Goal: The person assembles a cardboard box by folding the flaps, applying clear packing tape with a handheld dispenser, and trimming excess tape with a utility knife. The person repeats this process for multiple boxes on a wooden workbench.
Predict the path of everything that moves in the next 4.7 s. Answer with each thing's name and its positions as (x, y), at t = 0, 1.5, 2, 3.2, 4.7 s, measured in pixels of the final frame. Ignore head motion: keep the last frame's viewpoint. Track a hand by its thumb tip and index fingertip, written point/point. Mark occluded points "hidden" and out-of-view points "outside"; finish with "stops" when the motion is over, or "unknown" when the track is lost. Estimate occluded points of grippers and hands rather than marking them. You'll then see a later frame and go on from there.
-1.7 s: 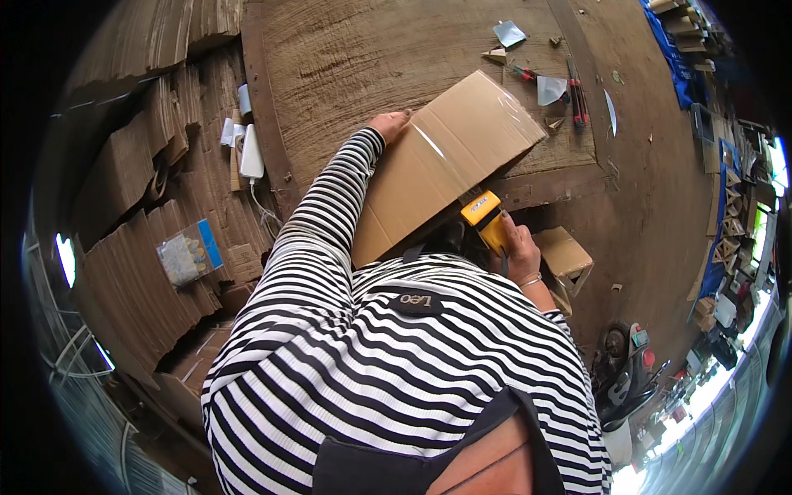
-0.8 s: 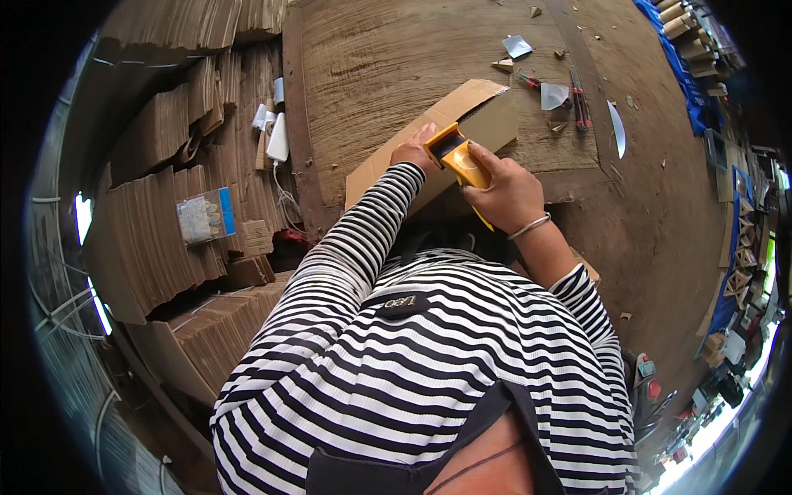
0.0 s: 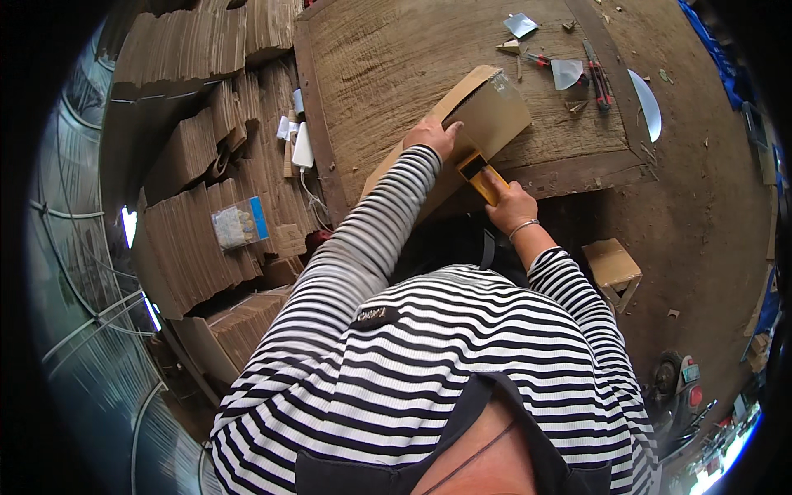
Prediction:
brown cardboard box: (455, 134) (392, 78) (376, 69) (458, 144) (428, 148)
yellow tape dispenser with tape roll: (483, 178) (405, 104) (411, 113) (531, 227) (437, 193)
left hand: (457, 124)/(435, 121) (367, 37)/(360, 54) (345, 27)/(343, 42) (414, 167)/(401, 152) (390, 133)/(392, 132)
right hand: (491, 206)/(487, 170) (422, 137)/(409, 98) (423, 139)/(415, 108) (536, 252)/(545, 216) (459, 228)/(439, 186)

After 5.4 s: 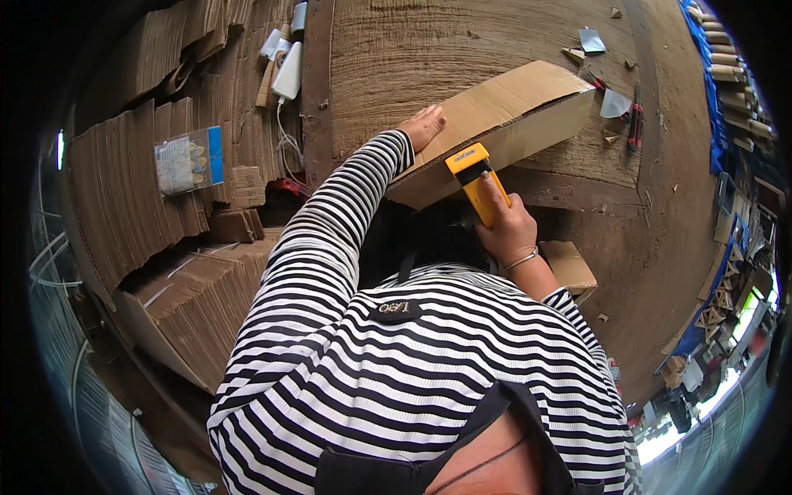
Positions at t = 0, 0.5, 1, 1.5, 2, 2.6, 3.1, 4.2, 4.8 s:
brown cardboard box: (489, 127) (505, 139) (509, 143) (501, 132) (485, 126) (517, 103) (517, 103) (485, 106) (506, 123)
yellow tape dispenser with tape roll: (478, 181) (490, 197) (482, 196) (500, 215) (536, 254) (606, 206) (609, 157) (576, 124) (578, 194)
left hand: (449, 125)/(443, 109) (429, 156)/(444, 125) (465, 137)/(442, 111) (470, 152)/(454, 117) (474, 187)/(481, 184) (590, 138)/(588, 156) (568, 100)/(570, 111) (545, 127)/(534, 82) (553, 117)/(551, 86)
right hand: (485, 220)/(486, 176) (495, 232)/(500, 192) (482, 225)/(484, 189) (496, 211)/(501, 201) (533, 274)/(547, 244) (592, 238)/(632, 207) (615, 194)/(634, 152) (584, 133)/(575, 104) (584, 205)/(584, 178)

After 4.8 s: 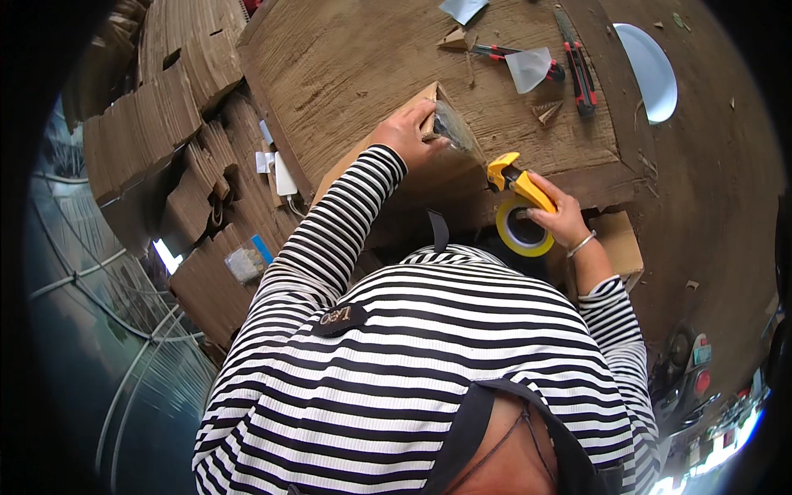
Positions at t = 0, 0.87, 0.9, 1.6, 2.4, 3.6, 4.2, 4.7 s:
brown cardboard box: (415, 167) (396, 159) (396, 159) (396, 159) (394, 159) (389, 157) (427, 147) (398, 163)
yellow tape dispenser with tape roll: (521, 202) (488, 241) (497, 239) (493, 134) (485, 118) (457, 219) (515, 170) (506, 142)
left hand: (443, 141)/(431, 105) (471, 166)/(477, 153) (479, 175)/(488, 165) (396, 108)/(403, 115) (401, 180)/(378, 152) (464, 129)/(447, 98) (410, 86)/(409, 89) (387, 114)/(366, 107)
right hand: (530, 213)/(529, 176) (482, 239)/(487, 208) (494, 242)/(502, 210) (527, 163)/(499, 115) (501, 123)/(469, 92) (456, 214)/(462, 195) (516, 183)/(548, 166) (502, 165)/(538, 136)

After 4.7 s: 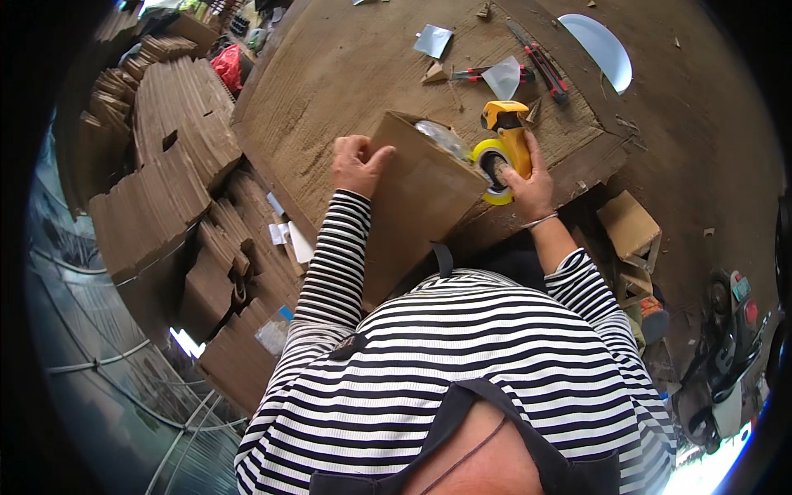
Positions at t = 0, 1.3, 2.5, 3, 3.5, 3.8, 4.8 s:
brown cardboard box: (415, 198) (443, 197) (447, 191) (460, 198) (425, 210) (425, 197) (423, 201)
yellow tape dispenser with tape roll: (505, 148) (494, 135) (517, 168) (554, 249) (522, 248) (555, 251) (507, 137)
left hand: (394, 153)/(373, 150) (412, 167)/(413, 174) (467, 167)/(448, 146) (467, 159)/(448, 143) (484, 155)/(467, 126) (487, 220)/(488, 215) (407, 175)/(403, 187)
right hand: (508, 170)/(529, 134) (512, 136)/(479, 114) (527, 169)/(506, 145) (560, 258)/(554, 222) (526, 246)/(515, 223) (561, 255)/(558, 222) (521, 136)/(487, 116)

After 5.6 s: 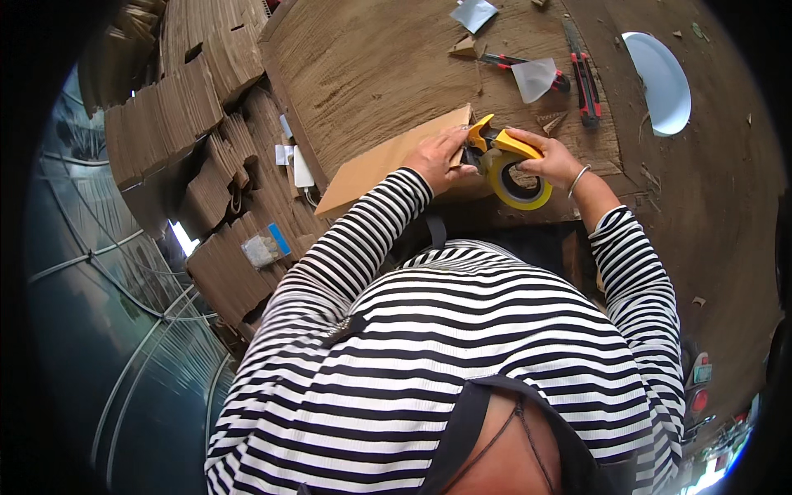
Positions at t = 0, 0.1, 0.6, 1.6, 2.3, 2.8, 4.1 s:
brown cardboard box: (402, 163) (400, 164) (412, 171) (420, 167) (409, 187) (443, 192) (434, 176)
yellow tape dispenser with tape roll: (510, 161) (513, 171) (524, 248) (524, 218) (510, 166) (501, 164) (517, 163)
left hand: (469, 169)/(464, 130) (468, 166)/(466, 134) (476, 159)/(471, 141) (405, 122)/(418, 128) (407, 139)/(389, 131) (423, 121)/(441, 130) (432, 163)/(423, 147)
right hand: (523, 168)/(507, 132) (525, 178)/(513, 143) (529, 261)/(534, 224) (521, 229)/(551, 215) (509, 192)/(540, 164) (521, 198)/(523, 157) (534, 174)/(517, 135)

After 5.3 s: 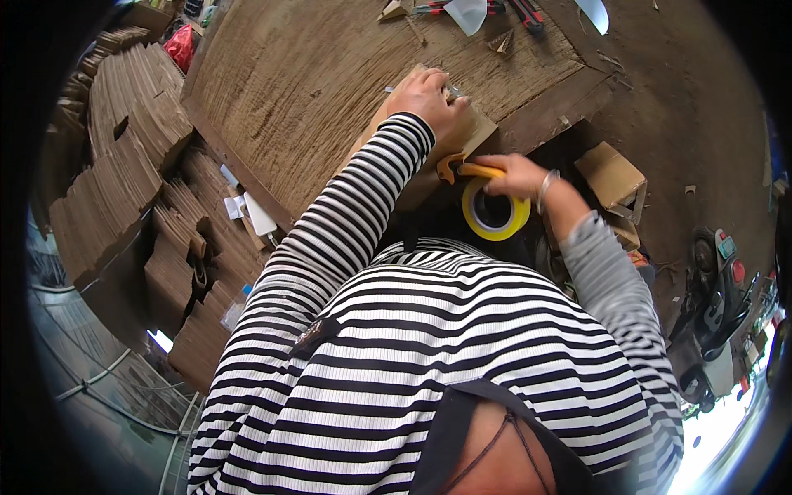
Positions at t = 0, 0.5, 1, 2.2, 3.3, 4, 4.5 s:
brown cardboard box: (415, 142) (405, 140) (396, 136) (396, 136) (396, 128) (398, 135) (377, 156)
yellow tape dispenser with tape roll: (485, 192) (518, 205) (528, 124) (497, 79) (498, 112) (532, 214) (507, 206)
left hand: (461, 100)/(443, 76) (472, 130)/(471, 103) (459, 110)/(471, 115) (364, 108)/(361, 117) (452, 120)/(437, 86) (459, 108)/(443, 88) (442, 129)/(415, 93)
right hand: (495, 194)/(482, 168) (520, 205)/(512, 174) (551, 155)/(542, 101) (528, 85)/(486, 54) (518, 116)/(486, 88) (542, 226)/(529, 187) (503, 208)/(508, 175)

